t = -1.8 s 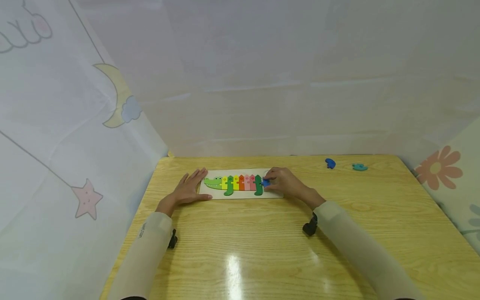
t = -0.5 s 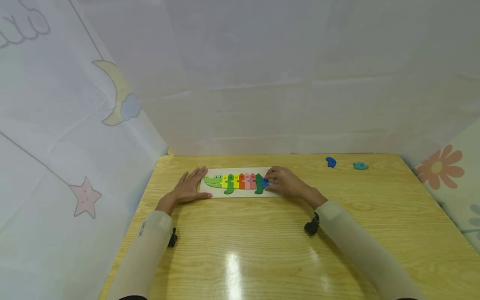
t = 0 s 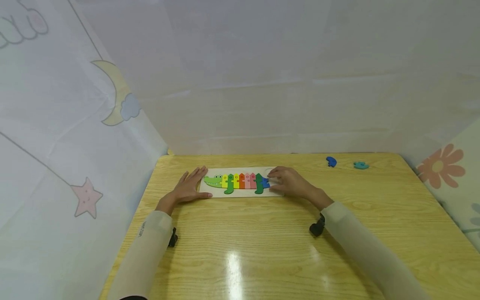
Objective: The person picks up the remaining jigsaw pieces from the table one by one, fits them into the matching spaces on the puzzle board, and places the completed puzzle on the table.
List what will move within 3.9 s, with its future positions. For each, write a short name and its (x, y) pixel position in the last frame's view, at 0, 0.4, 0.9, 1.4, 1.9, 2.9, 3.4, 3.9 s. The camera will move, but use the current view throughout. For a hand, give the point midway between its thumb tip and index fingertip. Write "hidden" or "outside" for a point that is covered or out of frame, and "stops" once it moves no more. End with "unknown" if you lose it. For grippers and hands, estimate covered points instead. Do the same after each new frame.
right hand: (273, 184) (279, 182) (287, 181) (298, 181) (308, 184) (333, 183) (344, 181) (354, 176)

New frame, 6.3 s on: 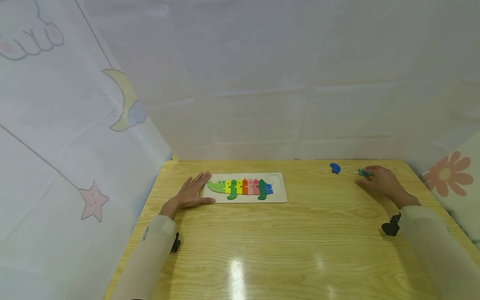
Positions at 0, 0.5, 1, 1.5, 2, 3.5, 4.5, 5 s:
teal jigsaw piece: (365, 173) (364, 176) (363, 177) (363, 177) (361, 178) (356, 181) (348, 180) (344, 178)
right hand: (366, 175) (366, 178) (365, 178) (366, 178) (365, 179) (359, 182) (353, 182) (348, 182)

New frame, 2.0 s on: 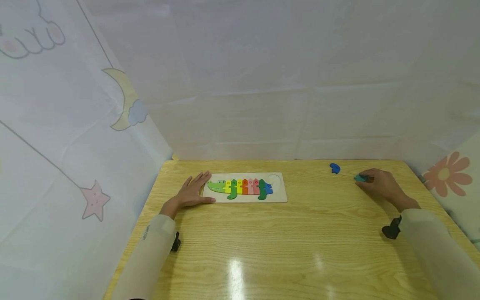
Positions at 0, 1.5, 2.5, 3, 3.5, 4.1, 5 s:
teal jigsaw piece: (361, 178) (355, 181) (348, 180) (343, 178) (337, 178) (328, 178) (317, 178)
right hand: (364, 179) (359, 182) (353, 182) (348, 182) (342, 181) (332, 181) (321, 182)

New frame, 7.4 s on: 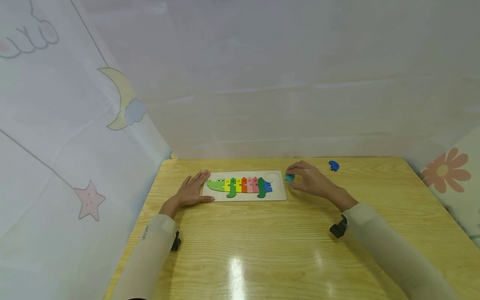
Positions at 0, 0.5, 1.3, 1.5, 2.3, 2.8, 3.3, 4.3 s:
teal jigsaw piece: (289, 178) (285, 179) (280, 181) (279, 181) (275, 184) stops
right hand: (293, 180) (290, 181) (284, 183) (283, 183) (279, 186) (278, 187) (278, 187) (282, 185)

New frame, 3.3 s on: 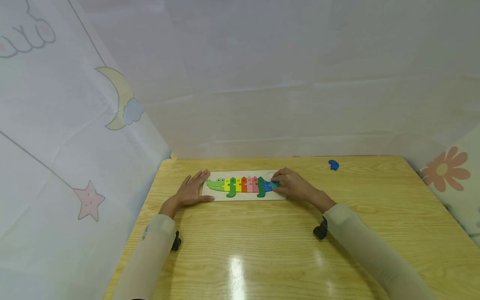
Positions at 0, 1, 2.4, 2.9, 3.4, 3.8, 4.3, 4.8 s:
right hand: (278, 187) (282, 184) (304, 177) (312, 175) (319, 173) (325, 171) (332, 169) (337, 170)

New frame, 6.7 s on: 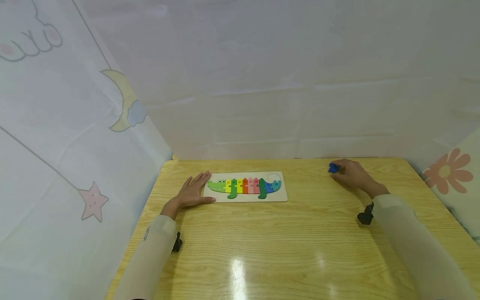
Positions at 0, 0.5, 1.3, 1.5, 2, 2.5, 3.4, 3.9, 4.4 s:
dark blue jigsaw tail-tip piece: (334, 168) (333, 170) (333, 170) (333, 170) (331, 170) (328, 168) (317, 168) (312, 168) (306, 168)
right hand: (337, 170) (336, 170) (336, 171) (337, 172) (336, 171) (331, 170) (322, 169) (317, 169) (311, 170)

